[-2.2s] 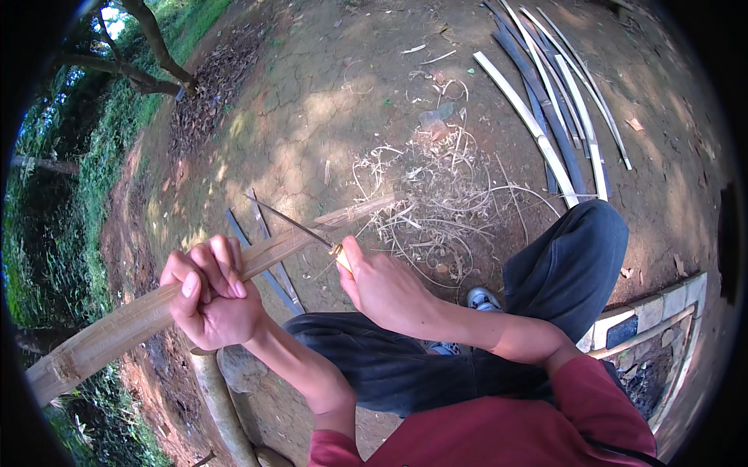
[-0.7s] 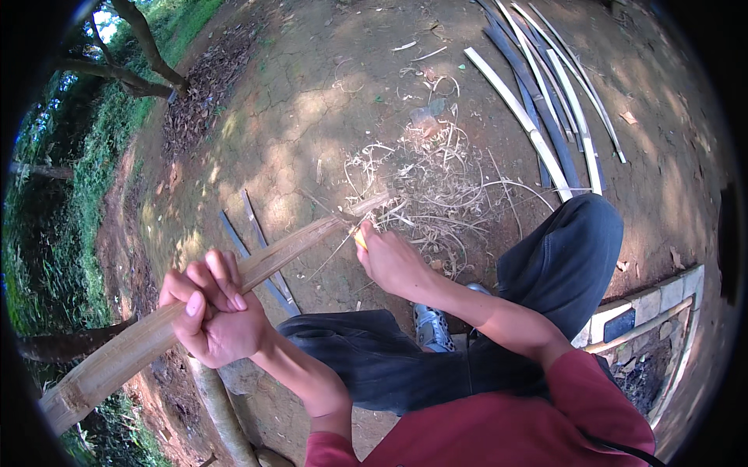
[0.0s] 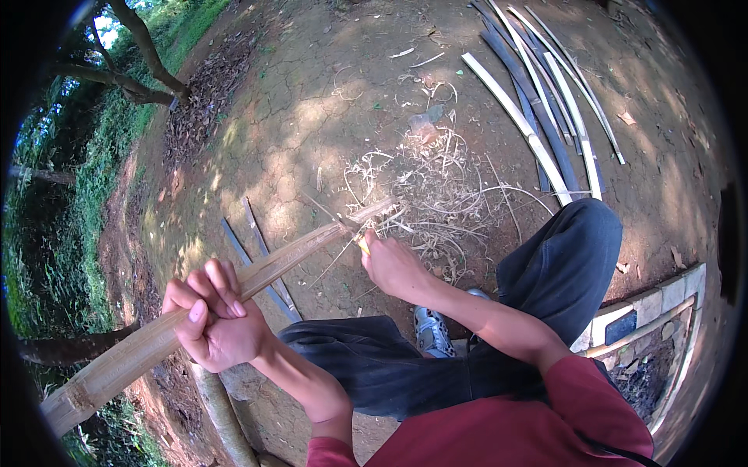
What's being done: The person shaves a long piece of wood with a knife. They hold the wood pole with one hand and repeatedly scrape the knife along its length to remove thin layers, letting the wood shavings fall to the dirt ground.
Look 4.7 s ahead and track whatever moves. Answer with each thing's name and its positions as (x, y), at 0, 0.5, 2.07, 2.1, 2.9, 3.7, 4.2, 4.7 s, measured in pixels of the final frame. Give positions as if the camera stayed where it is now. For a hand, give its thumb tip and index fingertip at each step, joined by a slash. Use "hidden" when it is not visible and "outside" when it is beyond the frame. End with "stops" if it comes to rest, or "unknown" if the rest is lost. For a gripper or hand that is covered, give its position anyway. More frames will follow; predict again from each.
knife with yellow handle: (347, 225) (322, 235) (335, 226) (355, 219) (354, 219) (358, 220) (324, 231) (331, 228)
left hand: (193, 304)/(203, 317) (193, 304)/(201, 317) (194, 305)/(206, 316) (193, 303)/(204, 314) (197, 298)/(206, 316) (192, 297)/(203, 315) (185, 297)/(196, 315) (182, 293)/(193, 311)
right hand: (365, 250)/(372, 232) (354, 261)/(360, 250) (360, 253)/(367, 233) (364, 249)/(371, 229) (378, 246)/(380, 236) (377, 241)/(381, 227) (355, 259)/(361, 243) (359, 259)/(362, 242)

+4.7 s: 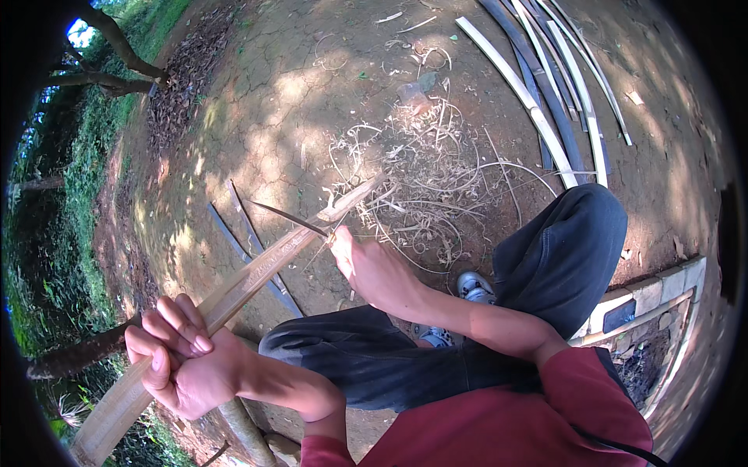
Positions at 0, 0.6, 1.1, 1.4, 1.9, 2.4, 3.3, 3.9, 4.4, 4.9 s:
long split bamboo pole: (214, 312) (216, 313) (207, 318) (211, 319) (204, 309) (205, 318) (207, 314) (212, 319) (203, 323) (200, 320)
knife with yellow handle: (311, 226) (309, 226) (329, 215) (309, 229) (338, 215) (328, 230) (331, 225) (307, 251) (328, 228) (346, 211)
left hand: (152, 357)/(168, 365) (156, 362)/(172, 370) (148, 356)/(164, 364) (158, 357)/(172, 368) (148, 346)/(163, 355) (150, 357)/(164, 363) (153, 359)/(164, 364) (163, 370)/(170, 373) (160, 366)/(166, 371) (155, 359)/(163, 364)
right hand: (343, 260)/(346, 239) (345, 256)/(349, 241) (357, 246)/(362, 230) (356, 251)/(359, 234) (358, 242)/(365, 226) (352, 257)/(358, 244) (351, 255)/(356, 237) (344, 272)/(350, 254) (345, 256)/(351, 244) (356, 233)/(366, 228)

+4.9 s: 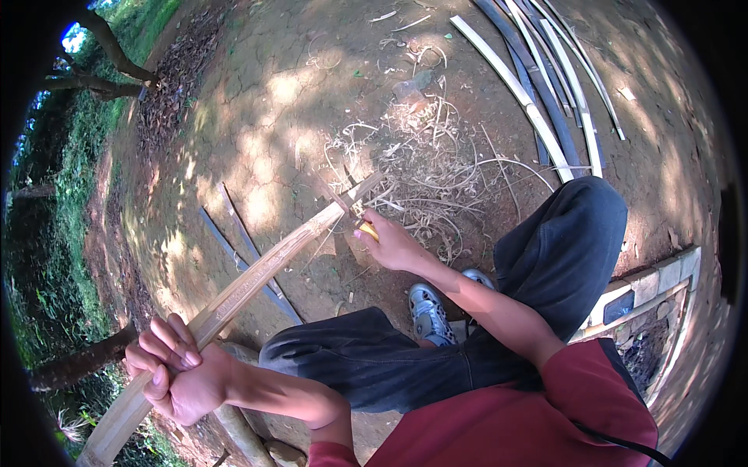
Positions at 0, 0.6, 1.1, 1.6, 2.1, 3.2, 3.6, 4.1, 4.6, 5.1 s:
knife with yellow handle: (348, 210) (331, 219) (334, 218) (327, 219) (357, 206) (335, 215) (338, 212) (330, 219) (338, 211) (357, 199)
left hand: (155, 373)/(164, 377) (166, 386)/(171, 388) (160, 376)/(163, 381) (153, 368)/(157, 373) (152, 368)/(155, 372) (163, 377)/(162, 379) (157, 367)/(159, 372) (151, 359)/(154, 365) (160, 365)/(157, 366) (160, 367)/(160, 371)
right hand: (359, 233)/(368, 227) (354, 244)/(360, 233) (365, 241)/(365, 233) (362, 243)/(360, 234) (378, 228)/(382, 219) (353, 244)/(360, 227) (358, 238)/(363, 224) (351, 243)/(360, 231) (358, 232)/(367, 223) (367, 219)/(375, 212)

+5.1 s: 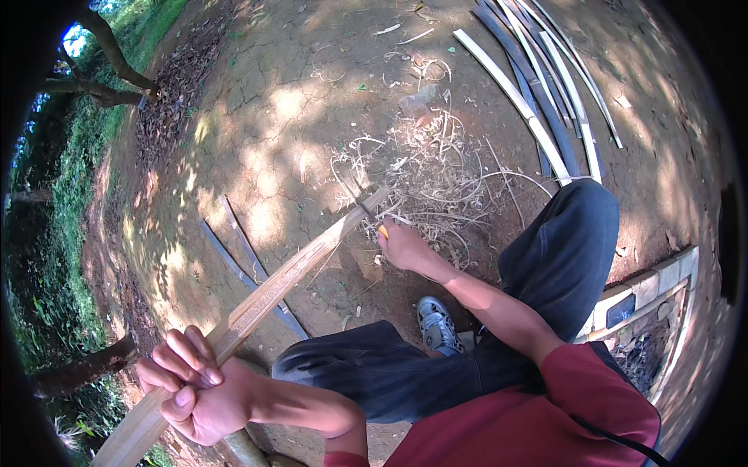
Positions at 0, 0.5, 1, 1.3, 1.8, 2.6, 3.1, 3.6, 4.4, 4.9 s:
long split bamboo pole: (221, 341) (215, 335) (231, 350) (226, 353) (247, 351) (242, 360) (234, 354) (232, 349) (220, 342) (228, 350)
knife with yellow handle: (367, 212) (340, 228) (336, 242) (316, 253) (351, 227) (344, 232) (343, 234) (347, 223) (345, 225) (337, 235)
left hand: (182, 393)/(179, 396) (177, 386)/(173, 389) (199, 406)/(190, 407) (196, 409)/(188, 406) (218, 414)/(204, 410) (211, 408)/(200, 406) (201, 400)/(192, 401) (201, 398)/(192, 398) (191, 395)/(179, 394) (192, 395)/(181, 394)
right hand: (378, 233)/(385, 226) (360, 251)/(364, 233) (360, 266)/(364, 251) (356, 276)/(359, 258) (369, 254)/(376, 240) (372, 258)/(376, 243) (364, 261)/(369, 247) (368, 249)/(375, 237) (364, 253)/(370, 241) (362, 262)/(368, 246)

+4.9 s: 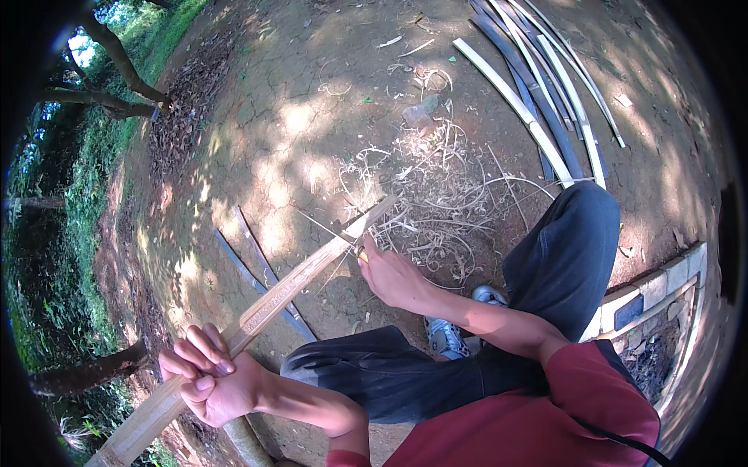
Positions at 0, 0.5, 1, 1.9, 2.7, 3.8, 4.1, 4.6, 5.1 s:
long split bamboo pole: (236, 337) (235, 330) (232, 328) (240, 329) (229, 325) (231, 331) (236, 324) (233, 302) (252, 262)
knife with yellow handle: (342, 238) (367, 226) (345, 241) (346, 247) (353, 232) (355, 230) (340, 238) (366, 218) (375, 205)
left hand: (201, 377)/(191, 377) (202, 377)/(192, 379) (201, 373)/(192, 380) (205, 377)/(193, 378) (200, 367)/(187, 367) (199, 357)/(191, 358) (201, 359)/(191, 359) (188, 323)/(183, 325) (206, 259)/(217, 265)
right hand: (366, 263)/(373, 249) (386, 257)/(392, 249) (372, 261)/(379, 252) (372, 266)/(380, 256) (376, 254)/(381, 244) (380, 248)/(386, 238) (369, 262)/(373, 247) (375, 240)/(383, 231) (380, 238)/(373, 226)

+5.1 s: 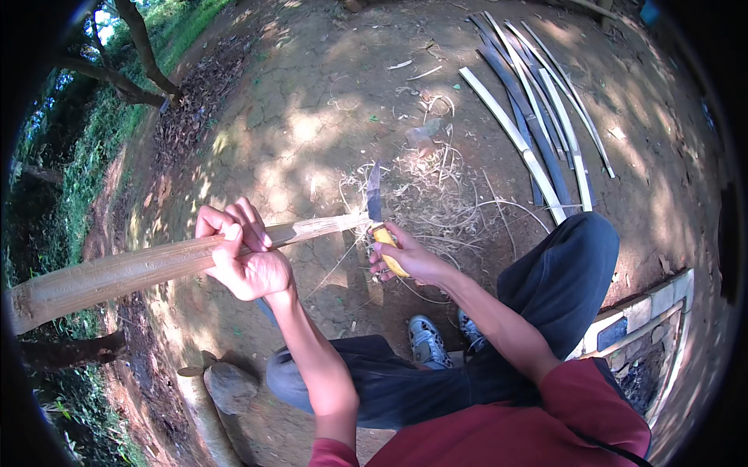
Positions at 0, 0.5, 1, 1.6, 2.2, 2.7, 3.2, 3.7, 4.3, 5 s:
long split bamboo pole: (269, 237) (269, 243) (269, 250) (270, 253) (268, 249) (273, 249) (280, 246) (224, 240) (192, 228) (175, 162)
knife with yellow handle: (375, 215) (370, 229) (369, 228) (368, 230) (361, 217) (383, 222) (391, 228) (398, 225) (379, 174) (346, 102)
left hand: (228, 226)/(234, 237) (229, 236)/(234, 248) (236, 243)/(237, 254) (240, 243)/(242, 257) (249, 244)/(240, 261) (260, 245)/(248, 259) (263, 248)/(248, 255) (201, 248)/(190, 227) (186, 225)/(168, 213) (163, 144)/(167, 101)
right hand: (377, 246)/(371, 235) (393, 256)/(394, 248) (385, 255)/(389, 247) (386, 253)/(392, 241) (373, 251)/(379, 241) (399, 243)/(406, 241) (401, 255)/(406, 246) (407, 243)/(413, 237) (403, 208)/(402, 203) (335, 164)/(335, 152)

